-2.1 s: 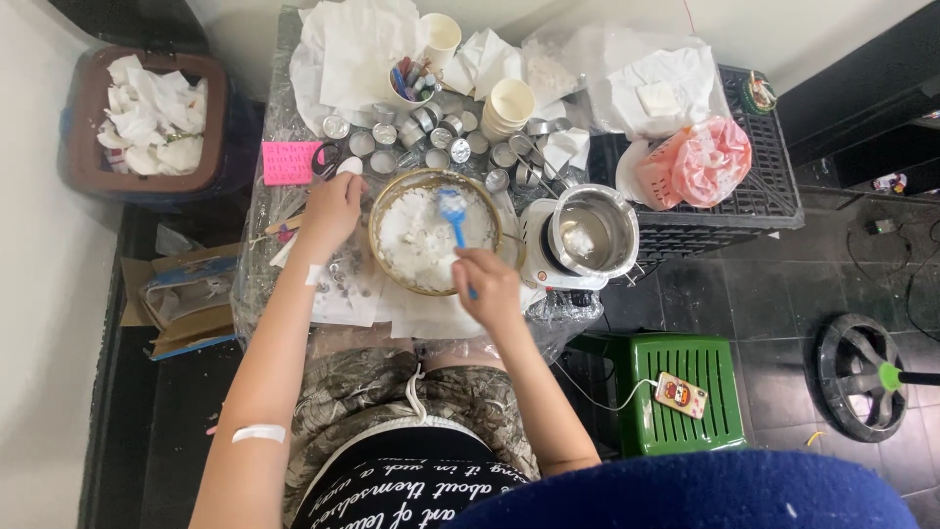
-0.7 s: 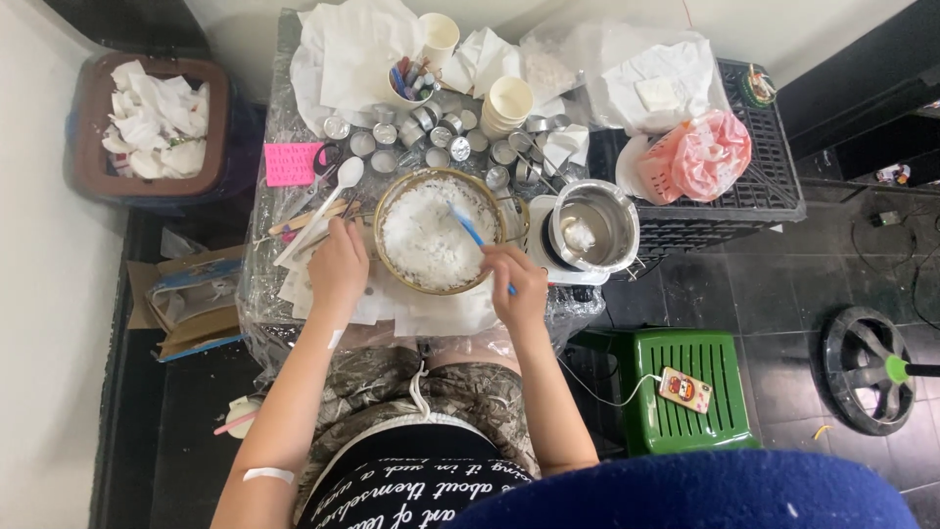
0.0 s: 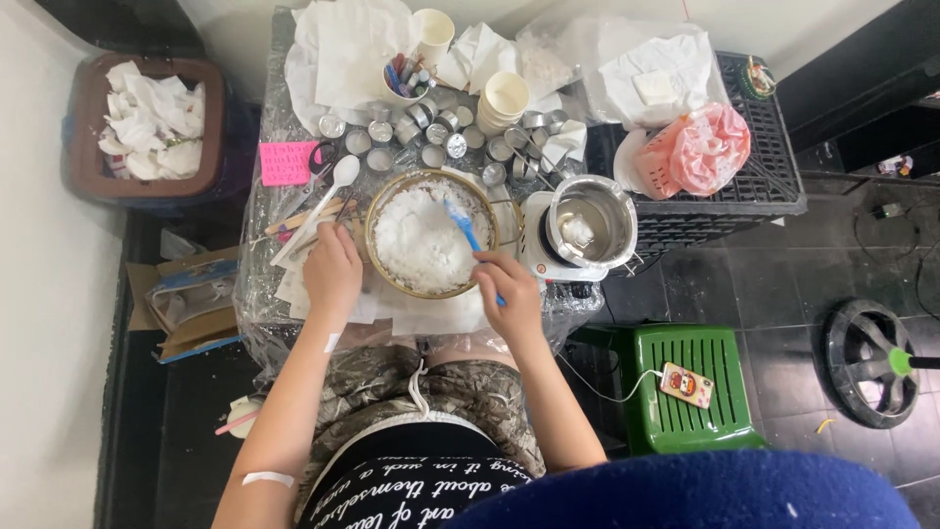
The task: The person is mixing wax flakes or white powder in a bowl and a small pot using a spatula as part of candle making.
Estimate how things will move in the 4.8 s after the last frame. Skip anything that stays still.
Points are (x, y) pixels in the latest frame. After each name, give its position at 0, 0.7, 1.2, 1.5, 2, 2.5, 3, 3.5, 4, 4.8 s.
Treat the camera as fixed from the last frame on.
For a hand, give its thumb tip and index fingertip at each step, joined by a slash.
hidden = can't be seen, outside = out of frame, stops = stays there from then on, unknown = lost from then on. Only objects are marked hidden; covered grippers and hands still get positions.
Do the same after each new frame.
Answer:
blue plastic spatula: (474, 245) (479, 246) (459, 309) (475, 274) (490, 285) (404, 285) (486, 246) (483, 270) (494, 274) (516, 266)
left hand: (344, 231)/(336, 231) (342, 230)/(338, 230) (354, 221)/(349, 220) (353, 219)/(345, 214) (348, 224)/(343, 225) (354, 223)/(348, 226) stops
right hand: (483, 275)/(473, 276) (475, 272)/(480, 270) (453, 328)/(460, 335) (457, 302)/(467, 302) (514, 276)/(496, 295) (373, 275)/(393, 279) (521, 235)/(503, 239) (515, 283)/(509, 284) (537, 287)/(529, 285) (559, 289)/(551, 281)

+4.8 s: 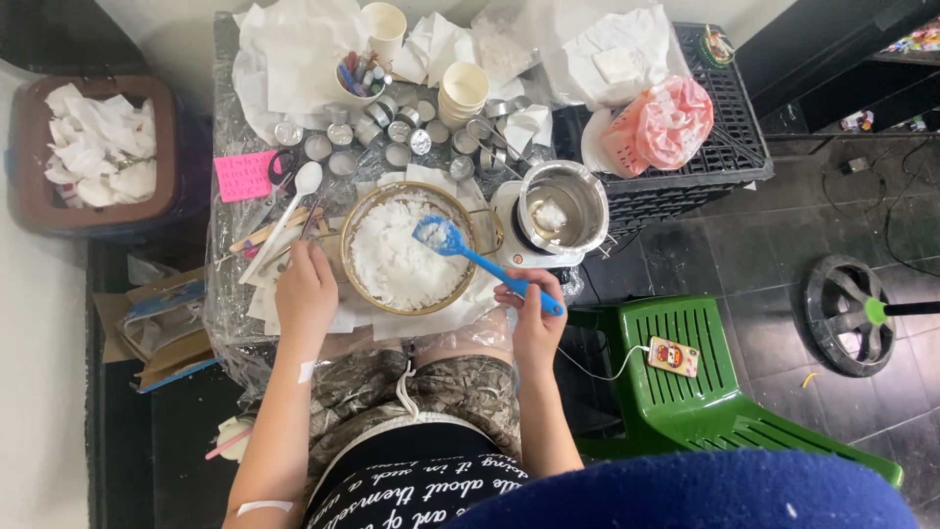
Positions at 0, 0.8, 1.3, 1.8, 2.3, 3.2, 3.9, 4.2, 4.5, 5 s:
blue plastic spatula: (486, 264) (612, 231) (619, 228) (620, 228) (607, 230) (621, 234) (600, 229) (617, 242) (599, 236) (634, 228)
left hand: (319, 249)/(310, 245) (485, 166)/(500, 140) (493, 203)/(476, 198) (491, 242)/(472, 241) (495, 257)/(478, 261) (490, 265)/(474, 271) stops
right hand: (532, 283)/(523, 276) (652, 231)/(639, 240) (659, 225)/(647, 228) (663, 222)/(648, 229) (646, 226)/(632, 233) (665, 227)/(648, 236) (639, 226)/(626, 232) (665, 231)/(649, 239) (642, 224)/(627, 231) (693, 226)/(686, 224)

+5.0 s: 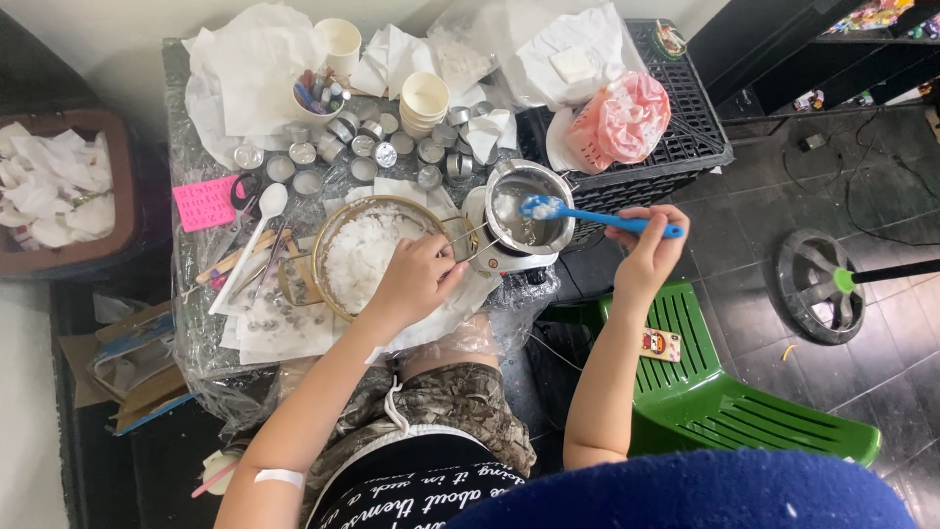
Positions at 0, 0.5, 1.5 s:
blue plastic spatula: (602, 219) (575, 207) (581, 199)
right hand: (658, 212)/(652, 210) (613, 187)/(610, 190) (615, 179)/(612, 183)

